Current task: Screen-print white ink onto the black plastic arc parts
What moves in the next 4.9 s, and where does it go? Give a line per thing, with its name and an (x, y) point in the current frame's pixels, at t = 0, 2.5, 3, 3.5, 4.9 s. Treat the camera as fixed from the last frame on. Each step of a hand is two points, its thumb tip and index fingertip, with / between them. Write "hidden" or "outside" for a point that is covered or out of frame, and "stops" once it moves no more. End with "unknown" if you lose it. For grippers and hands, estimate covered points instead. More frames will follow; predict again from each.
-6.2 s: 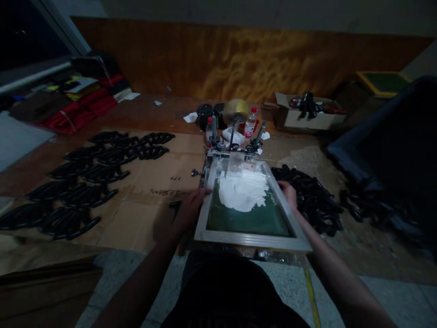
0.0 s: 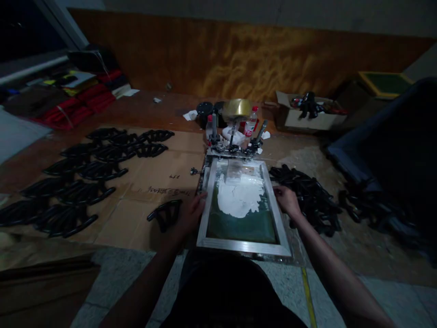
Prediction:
aluminium screen-printing frame with green mesh: (242, 202) (260, 163) (252, 182) (238, 204) (263, 157)
small ink-covered squeegee: (236, 170) (236, 170) (236, 170) hidden (237, 139)
black plastic arc part: hidden (264, 186) (243, 218) hidden (227, 200)
right hand: (266, 188)/(266, 184) (264, 190)/(261, 188) (245, 201)/(244, 198) unknown

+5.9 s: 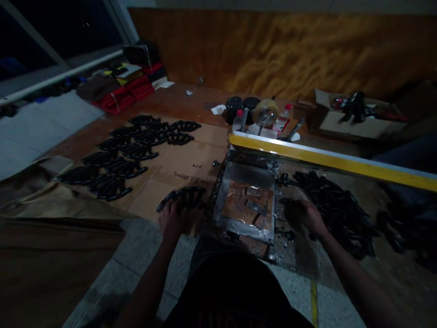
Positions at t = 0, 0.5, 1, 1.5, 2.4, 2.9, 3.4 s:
aluminium screen-printing frame with green mesh: (302, 154) (302, 154) (302, 154) (302, 154) (302, 154) (302, 154) (272, 197)
black plastic arc part: hidden (248, 200) (251, 197) hidden hidden (235, 197) hidden
fan-shaped bunch of black arc parts: (184, 197) (183, 196) (185, 183) (172, 151) stops
left hand: (183, 208)/(175, 202) (196, 204)/(187, 197) (192, 200)/(189, 190) (174, 164)/(178, 157) (169, 160)/(172, 153) (199, 160)/(201, 160) (228, 177)/(233, 179)

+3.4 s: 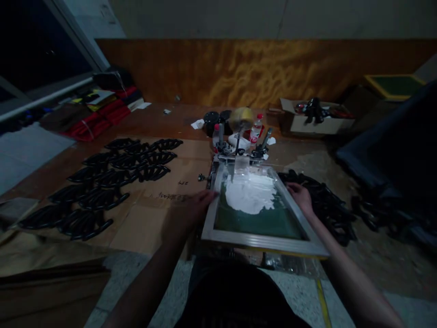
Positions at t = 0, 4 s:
left hand: (212, 191)/(218, 191) (212, 201)/(216, 199)

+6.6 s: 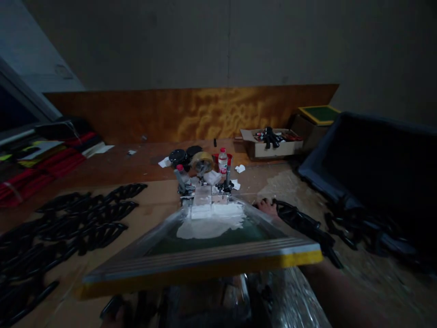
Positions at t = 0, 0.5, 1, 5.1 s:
aluminium screen-printing frame with green mesh: (210, 235) (210, 235) (210, 235) (204, 290)

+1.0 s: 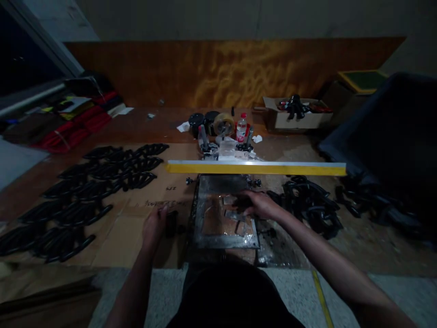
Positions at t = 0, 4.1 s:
aluminium screen-printing frame with green mesh: (244, 166) (232, 208)
left hand: (168, 204)/(168, 206) (200, 209)/(202, 202)
right hand: (246, 212)/(240, 198) (257, 179)/(257, 172)

